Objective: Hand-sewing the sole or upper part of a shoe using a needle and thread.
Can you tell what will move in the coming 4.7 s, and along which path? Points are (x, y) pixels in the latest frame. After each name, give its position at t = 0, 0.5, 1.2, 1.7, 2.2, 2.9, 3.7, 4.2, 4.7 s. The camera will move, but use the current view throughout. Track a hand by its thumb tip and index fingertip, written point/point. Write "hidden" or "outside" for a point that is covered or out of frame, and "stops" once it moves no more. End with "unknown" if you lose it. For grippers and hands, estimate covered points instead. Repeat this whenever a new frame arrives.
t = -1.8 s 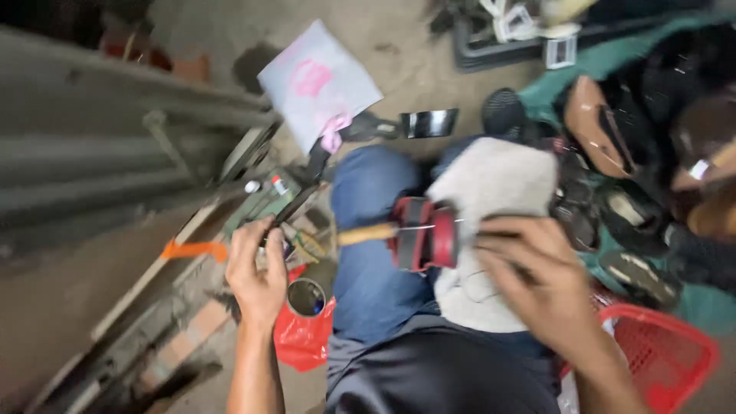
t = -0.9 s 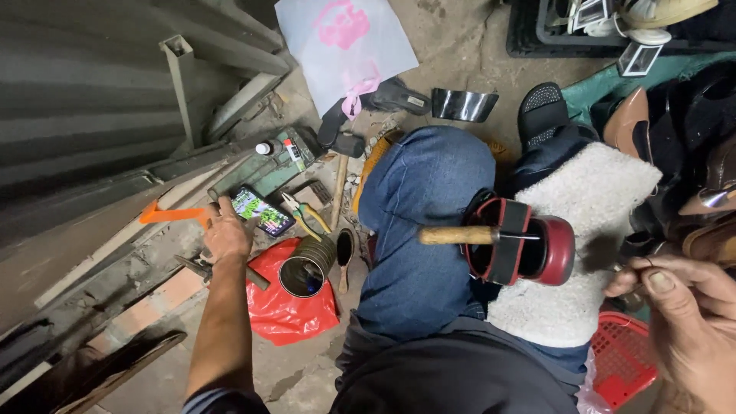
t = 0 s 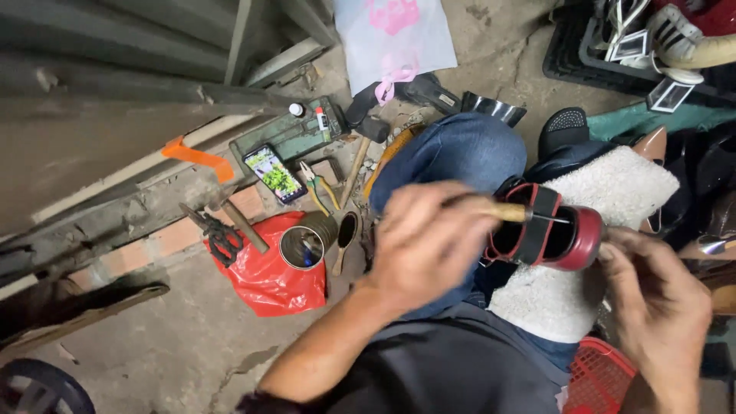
red and black sandal: (545, 228) (567, 242) (540, 234) (488, 229) (542, 234) (529, 239) (541, 235) (540, 240) (548, 245)
wooden-handled sewing awl: (506, 212) hidden hidden hidden hidden hidden (515, 246) (505, 234) (525, 244)
black sewing thread: hidden hidden (581, 233) (426, 208) (479, 226) (585, 262) (601, 247) (612, 236) (611, 248)
left hand: (489, 220)/(486, 204) (543, 236)/(553, 224) (537, 245)/(516, 208) (405, 226)/(377, 195) (536, 268)/(539, 231) (521, 280)/(510, 287) (529, 251)/(505, 249) (531, 241)/(518, 241) (533, 249)/(549, 239)
right hand: (607, 253)/(608, 239) (601, 249)/(609, 227) (606, 266)/(599, 247) (565, 266)/(551, 239) (678, 316)/(688, 275) (607, 351)/(579, 310) (519, 297)/(574, 215) (547, 285)/(584, 226) (543, 284)/(593, 226)

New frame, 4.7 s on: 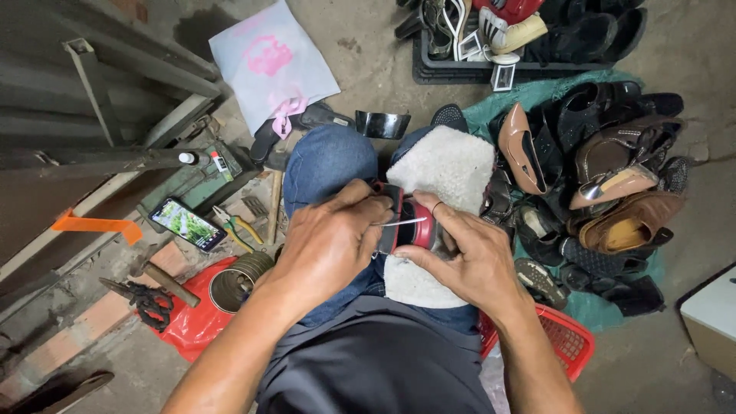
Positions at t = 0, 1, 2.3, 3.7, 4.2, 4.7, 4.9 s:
red and black sandal: (405, 221) (416, 219) (413, 220) (387, 224) stops
wooden-handled sewing awl: (385, 224) (404, 225) hidden (257, 275) (214, 241) (288, 243) (318, 244)
black sewing thread: (437, 207) (451, 205) (433, 208) (459, 216) (447, 222) (396, 224) (374, 225)
left hand: (374, 225)/(388, 213) (394, 226)/(385, 215) (386, 241)/(387, 248) (251, 267)/(262, 261) (224, 241)/(226, 229) (369, 247)/(386, 233) (381, 239)/(382, 208)
right hand: (397, 254)/(418, 193) (408, 251)/(421, 189) (402, 254)/(421, 192) (527, 194)/(530, 238) (505, 227)/(514, 215) (487, 249)/(483, 287) (408, 264)/(429, 199)

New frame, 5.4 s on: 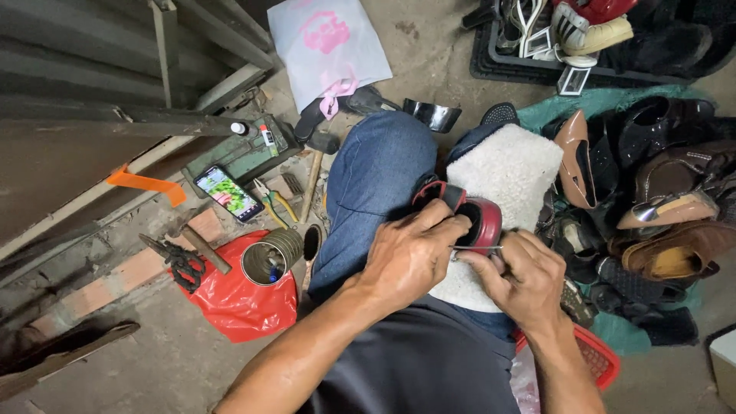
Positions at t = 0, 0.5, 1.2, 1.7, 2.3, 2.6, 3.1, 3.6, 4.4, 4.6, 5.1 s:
red and black sandal: (466, 215) (469, 228) (517, 239) (511, 234) (512, 227) (507, 224) (497, 226) (512, 223) (522, 219) (522, 220) (462, 212)
wooden-handled sewing awl: (462, 247) hidden hidden hidden hidden (359, 214) (432, 198) (543, 238) (543, 231) (540, 233) (459, 208)
left hand: (450, 231)/(470, 227) (235, 204)/(225, 190) (219, 192)/(201, 184) (228, 212)/(229, 205) (336, 192)/(340, 182) (371, 210)/(373, 192) (423, 222)/(436, 186) (498, 274)/(544, 242) (507, 257)/(544, 235) (499, 260)/(540, 233) (427, 227)/(452, 214)
right hand: (466, 255)/(499, 275) (482, 254)/(507, 244) (589, 240)/(589, 213) (577, 233)/(580, 207) (579, 235)/(573, 227) (574, 234)/(565, 235) (556, 242)/(548, 234) (547, 246)/(550, 258) (553, 236)/(546, 244) (550, 239)/(547, 249) (468, 227)/(492, 231)

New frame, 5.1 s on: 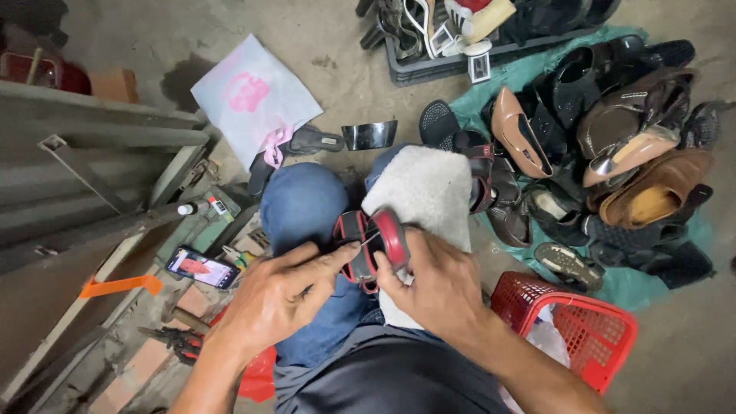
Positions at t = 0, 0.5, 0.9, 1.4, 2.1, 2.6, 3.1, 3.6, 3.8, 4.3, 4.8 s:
red and black sandal: (370, 244) (379, 229) (354, 251) (353, 257) (314, 268) (331, 260) (322, 275) (319, 272) (323, 268) (322, 275) (331, 268)
wooden-handled sewing awl: (359, 244) hidden hidden hidden hidden hidden hidden (342, 254) (333, 261) (309, 291) (323, 284)
left hand: (331, 273)/(354, 251) (355, 239)/(379, 223) (309, 249)/(318, 246) (320, 248)/(331, 247) (348, 253)/(356, 246) (350, 254)/(357, 240) (366, 265)/(354, 254) (361, 264)/(336, 250) (355, 273)/(322, 257) (331, 303)/(316, 274) (352, 287)/(330, 261)
right hand: (381, 255)/(405, 253) (372, 247)/(406, 252) (449, 244)/(443, 244) (375, 253)/(363, 223) (409, 246)/(398, 221) (413, 249)/(408, 222) (422, 266)/(380, 236) (409, 266)/(368, 240) (426, 260)/(382, 239) (431, 259)/(417, 223) (439, 241)/(432, 260)

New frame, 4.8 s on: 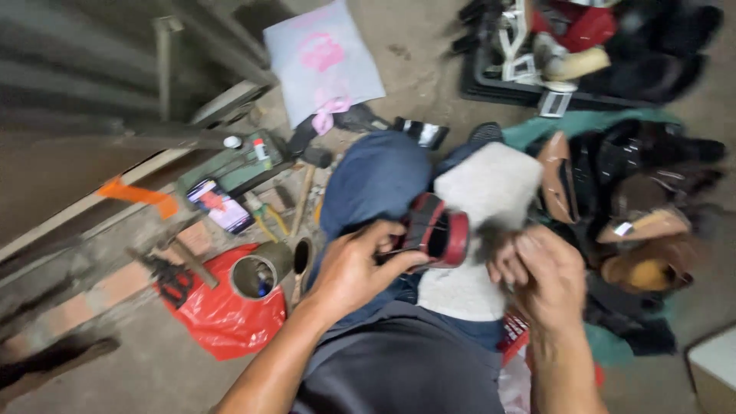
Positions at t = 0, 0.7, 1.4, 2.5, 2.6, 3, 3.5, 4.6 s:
red and black sandal: (437, 232) (460, 234) (471, 234) (444, 237) (437, 239) (434, 238) (442, 233) (472, 238)
wooden-handled sewing awl: (391, 251) (408, 254) hidden (267, 291) (269, 272) (321, 275) (430, 280) hidden
black sewing thread: (485, 228) (487, 218) hidden (494, 224) (487, 236) (493, 258) (489, 239) (516, 252)
left hand: (421, 261)/(403, 231) (409, 263)/(394, 233) (460, 268)/(449, 277) (293, 285)/(301, 278) (271, 279)/(269, 269) (397, 262)/(387, 232) (429, 260)/(431, 239) (472, 274)/(467, 246)
right hand: (522, 241)/(506, 257) (460, 257)/(477, 209) (467, 257)/(476, 211) (466, 260)/(480, 212) (477, 268)/(480, 229) (517, 258)/(528, 228) (578, 282)/(548, 297) (611, 224)/(602, 236)

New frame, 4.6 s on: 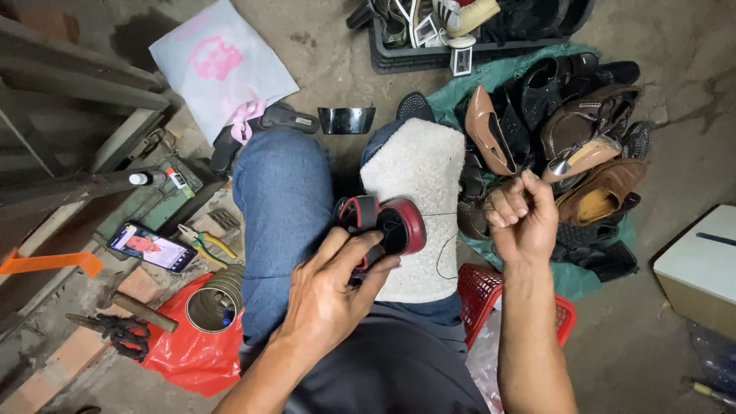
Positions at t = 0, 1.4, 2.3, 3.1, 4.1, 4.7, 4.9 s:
red and black sandal: (382, 228) (349, 233) (373, 229) (388, 226) (407, 223) (488, 240) (516, 253)
wooden-handled sewing awl: hidden (365, 289) (384, 283) hidden (409, 276) (392, 257) (386, 249)
black sewing thread: (446, 224) (426, 229) (437, 221) hidden hidden hidden hidden
left hand: (392, 264)/(381, 237) (353, 265)/(348, 239) (364, 251)/(387, 236) (376, 266)/(395, 239) (393, 256)/(417, 215) (365, 253)/(381, 239) (404, 248)/(374, 238)
right hand: (525, 175)/(518, 189) (466, 215)/(476, 189) (475, 193)/(474, 219) (412, 240)/(418, 225) (443, 203)/(431, 188) (544, 213)/(541, 204) (584, 212)/(566, 202)

